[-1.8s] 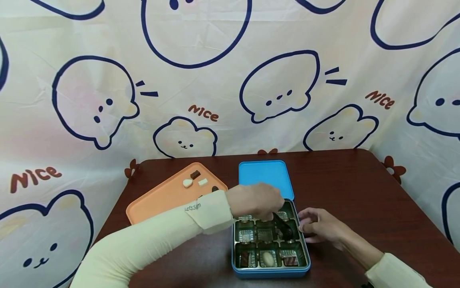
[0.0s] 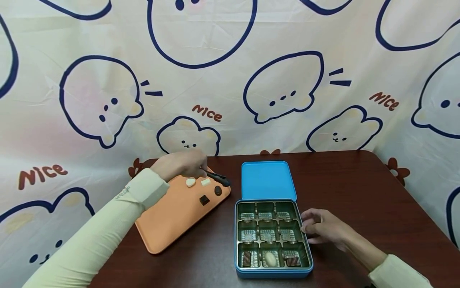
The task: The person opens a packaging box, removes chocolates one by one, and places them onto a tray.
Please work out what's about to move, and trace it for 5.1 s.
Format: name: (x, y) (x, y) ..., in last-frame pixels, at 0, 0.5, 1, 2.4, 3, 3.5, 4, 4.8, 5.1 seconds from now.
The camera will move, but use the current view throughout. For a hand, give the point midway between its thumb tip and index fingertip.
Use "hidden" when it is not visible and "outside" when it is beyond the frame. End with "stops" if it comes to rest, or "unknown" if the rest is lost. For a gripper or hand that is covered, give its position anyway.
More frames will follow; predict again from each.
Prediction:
black tongs: (215, 177) (200, 179) (190, 183) (204, 184) (225, 210) (233, 234) (236, 244) (239, 247) (239, 248)
round dark chocolate: (226, 184) (210, 185) (199, 189) stops
left hand: (197, 178) (185, 181) (175, 184) (188, 188) (209, 212) (216, 230) (218, 239) (223, 245) (223, 245)

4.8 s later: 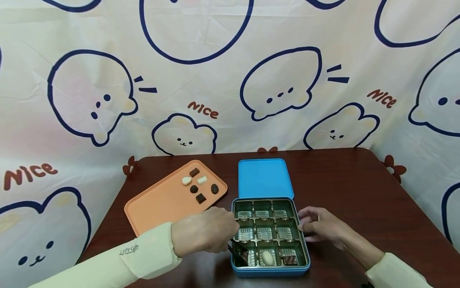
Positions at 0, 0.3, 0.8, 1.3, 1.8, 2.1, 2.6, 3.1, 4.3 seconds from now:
black tongs: (236, 248) (237, 248) (236, 239) (231, 217) (213, 192) (200, 182) (180, 176) (165, 178) (164, 176)
brown rectangular chocolate: (244, 258) (244, 258) (248, 251) (249, 230) (235, 202) (222, 189) (200, 181) (182, 183) (175, 187)
left hand: (220, 246) (219, 246) (219, 238) (215, 217) (198, 198) (189, 186) (168, 179) (152, 181) (154, 179)

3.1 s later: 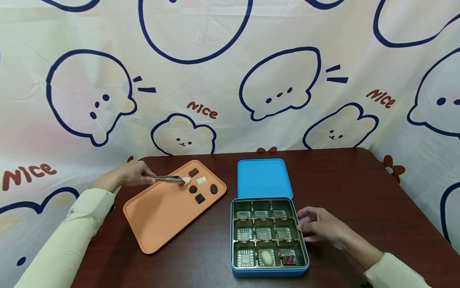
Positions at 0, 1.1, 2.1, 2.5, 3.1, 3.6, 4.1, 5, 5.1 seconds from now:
black tongs: (165, 178) (164, 176) (234, 208) (249, 228) (253, 239) (256, 241) (259, 246) stops
left hand: (151, 181) (153, 180) (221, 208) (236, 221) (242, 235) (243, 237) (240, 239) (242, 239) (244, 239)

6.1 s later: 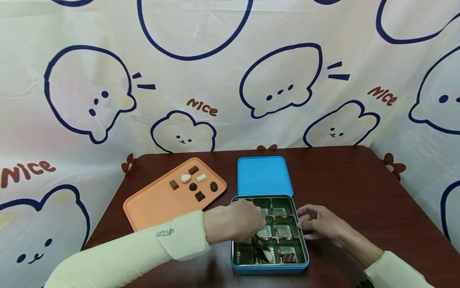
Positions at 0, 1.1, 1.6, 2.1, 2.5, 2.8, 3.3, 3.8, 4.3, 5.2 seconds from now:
black tongs: (259, 246) (259, 242) (256, 231) (250, 218) (236, 203) (220, 194) (199, 186) (181, 184) (169, 186) (168, 183)
white oval chocolate: (267, 256) (268, 253) (269, 245) (264, 230) (251, 213) (237, 204) (214, 193) (196, 189) (182, 191) (180, 193)
left hand: (243, 236) (243, 235) (241, 227) (233, 215) (218, 204) (201, 198) (184, 189) (167, 187) (154, 187) (154, 186)

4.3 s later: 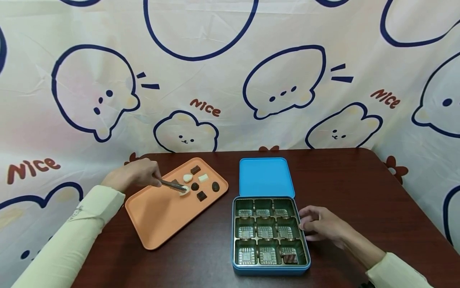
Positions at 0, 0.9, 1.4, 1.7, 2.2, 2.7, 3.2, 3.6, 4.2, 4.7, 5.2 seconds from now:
black tongs: (171, 185) (170, 182) (193, 177) (221, 186) (246, 203) (263, 221) (274, 235) (277, 241) (282, 246) stops
left hand: (156, 186) (157, 185) (183, 181) (210, 190) (235, 201) (252, 217) (262, 230) (262, 238) (262, 246) (267, 245) (267, 242)

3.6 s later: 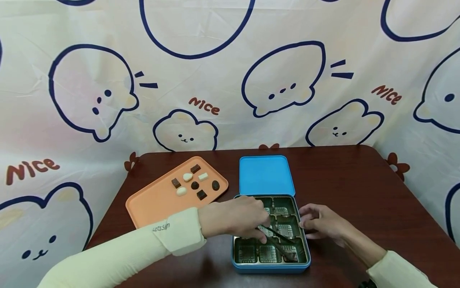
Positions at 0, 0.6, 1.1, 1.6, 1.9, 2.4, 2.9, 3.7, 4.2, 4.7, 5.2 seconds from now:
black tongs: (277, 240) (282, 245) (284, 247) (284, 247) (284, 244) (285, 240) (284, 234) (275, 216) (258, 199) (239, 185) (220, 178)
brown ridged square chocolate: (290, 257) (290, 257) (290, 257) (290, 254) (290, 254) (293, 253) (296, 248) (290, 229) (273, 209) (254, 193) (235, 185)
left hand: (262, 237) (262, 245) (267, 244) (267, 241) (266, 240) (265, 236) (265, 233) (257, 215) (243, 198) (223, 190) (203, 183)

